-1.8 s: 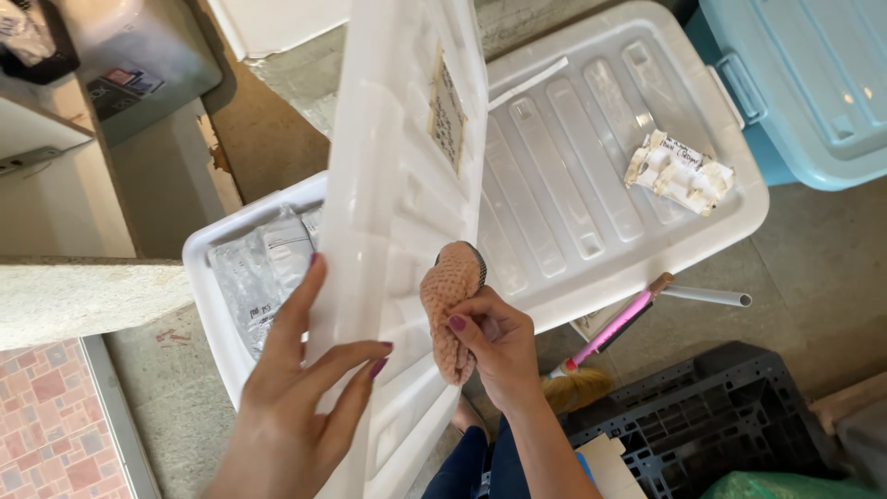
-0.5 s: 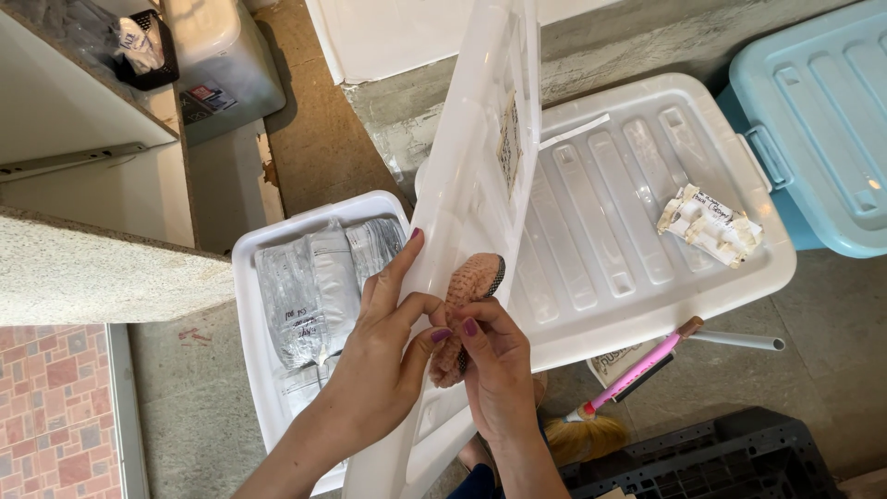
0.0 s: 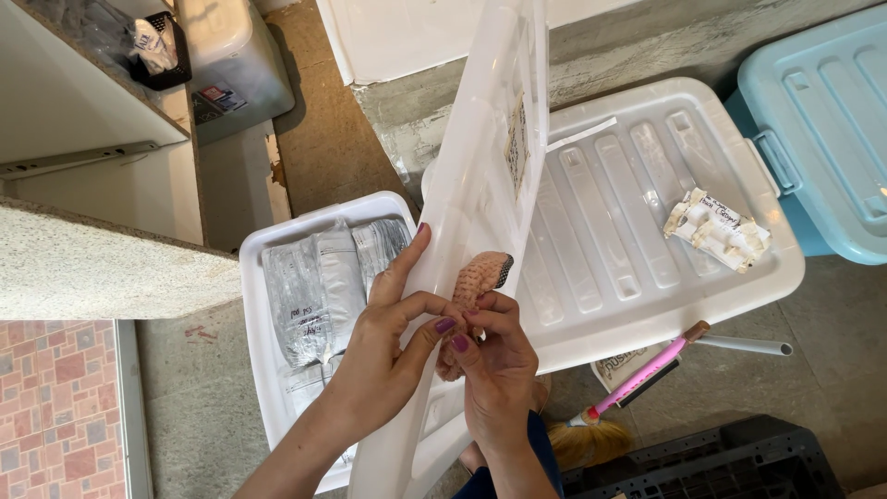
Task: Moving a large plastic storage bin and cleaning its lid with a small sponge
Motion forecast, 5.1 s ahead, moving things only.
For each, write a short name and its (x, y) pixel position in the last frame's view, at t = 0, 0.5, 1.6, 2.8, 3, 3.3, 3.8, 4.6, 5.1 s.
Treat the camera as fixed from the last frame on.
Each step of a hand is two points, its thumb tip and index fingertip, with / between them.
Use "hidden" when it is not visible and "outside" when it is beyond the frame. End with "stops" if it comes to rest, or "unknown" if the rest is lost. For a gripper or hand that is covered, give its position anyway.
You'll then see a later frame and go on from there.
large translucent white bin lid with taped label: (474, 243) (471, 247) (512, 252) (517, 240) (514, 237) (515, 239) (525, 250) (546, 253) (544, 248)
small peach sponge cloth with dark edge: (471, 305) (469, 309) (475, 310) (480, 291) (513, 262) (481, 314) (492, 337) (512, 388) (511, 398)
left hand: (437, 322)/(462, 323) (435, 325)/(465, 309) (442, 327)/(455, 316) (440, 316)/(439, 263) (443, 317)/(444, 265) (447, 316)/(453, 263) (462, 319)/(463, 267) (494, 318)/(496, 266) (490, 311)/(486, 262)
right hand: (461, 335)/(468, 323) (477, 322)/(470, 320) (452, 356)/(467, 340) (458, 308)/(460, 296) (498, 283)/(499, 276) (461, 341)/(468, 330) (477, 352)/(472, 349) (488, 432)/(482, 419) (492, 433)/(487, 424)

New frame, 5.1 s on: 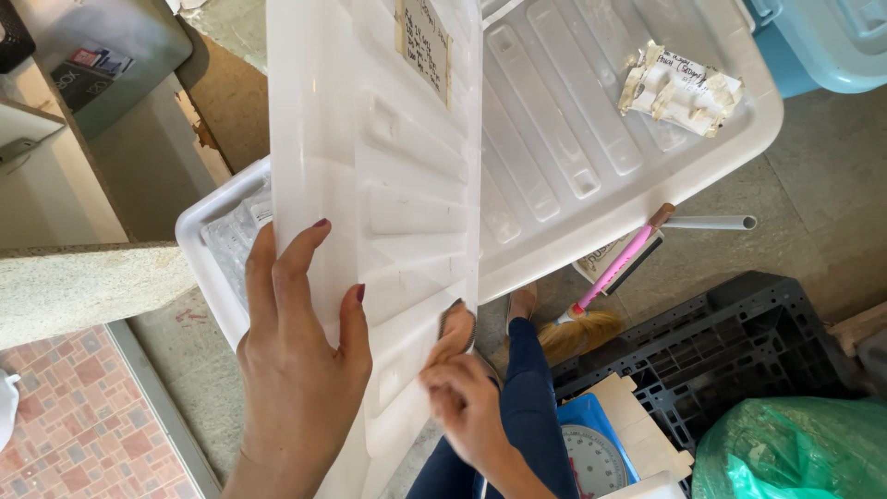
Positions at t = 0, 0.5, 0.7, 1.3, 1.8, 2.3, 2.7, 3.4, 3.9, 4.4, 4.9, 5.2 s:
large translucent white bin lid with taped label: (399, 194) (409, 189) (425, 186) (427, 181) (434, 175) (430, 168) (429, 170) (431, 165) (432, 162) stops
small peach sponge cloth with dark edge: (450, 342) (480, 311) (488, 303) (474, 276) (476, 260) (481, 256) (484, 242) (488, 234) (488, 232) (487, 231) stops
left hand: (349, 288)/(320, 233) (366, 283)/(335, 227) (384, 276)/(362, 220) (374, 274)/(347, 217) (375, 267)/(346, 216) (366, 268)/(334, 213) (363, 266)/(329, 212) (364, 258)/(334, 207) stops
right hand: (435, 381)/(428, 374) (468, 317)/(464, 310) (473, 312)/(466, 305) (458, 286)/(453, 285) (464, 249)/(457, 260) (465, 255)/(458, 243) (454, 260)/(455, 247) (463, 260)/(458, 254) (460, 260)/(457, 254) (462, 255)/(458, 252) (462, 254)/(458, 249) (459, 242)/(456, 238)

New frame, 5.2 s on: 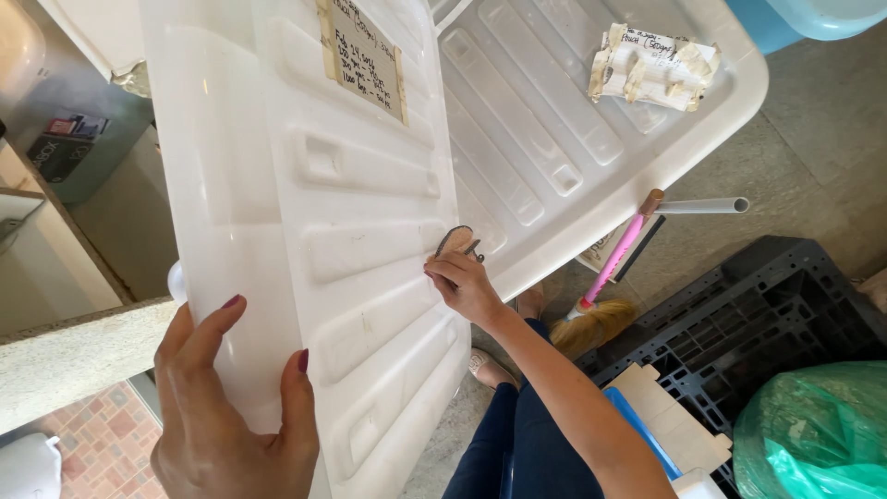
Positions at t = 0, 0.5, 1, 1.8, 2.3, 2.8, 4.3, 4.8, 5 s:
large translucent white bin lid with taped label: (349, 226) (345, 230) (337, 242) (337, 219) (334, 204) (347, 199) (341, 231) (331, 228) (328, 234)
small peach sponge cloth with dark edge: (456, 249) (407, 302) (442, 293) (459, 234) (449, 210) (324, 103) (375, 192) outside (279, 53)
left hand: (285, 346)/(226, 309) (285, 347)/(233, 311) (276, 355)/(230, 317) (288, 351)/(241, 316) (293, 350)/(247, 321) (301, 347)/(258, 318) (290, 354)/(250, 305) (286, 352)/(251, 300) (279, 353)/(244, 299)
right hand: (430, 271)/(425, 268) (386, 340)/(380, 334) (428, 327)/(419, 329) (443, 249)/(435, 239) (439, 227)/(431, 213) (320, 197)/(304, 168) (355, 243)/(344, 214) (282, 23)/outside (292, 167)/(255, 145)

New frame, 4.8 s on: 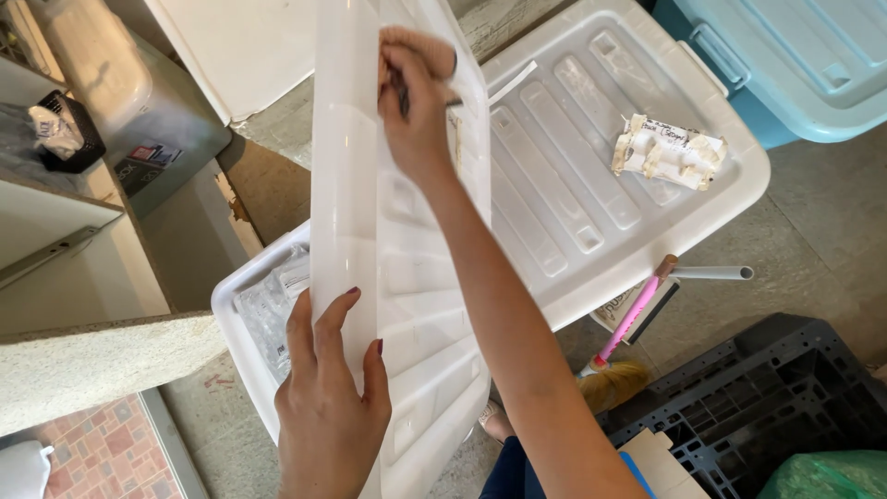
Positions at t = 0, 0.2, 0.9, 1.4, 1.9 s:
large translucent white bin lid with taped label: (416, 249) (413, 254) (401, 271) (402, 261) (406, 235)
small peach sponge cloth with dark edge: (414, 64) (397, 122) (438, 409) (477, 310) (492, 266)
left hand: (367, 344)/(350, 297) (362, 344)/(345, 296) (355, 342)/(342, 294) (354, 345)/(340, 301) (348, 335)/(331, 309)
right hand: (391, 100)/(378, 65) (388, 202)/(366, 183) (428, 442)/(417, 445) (462, 331)/(464, 306) (479, 273)/(488, 256)

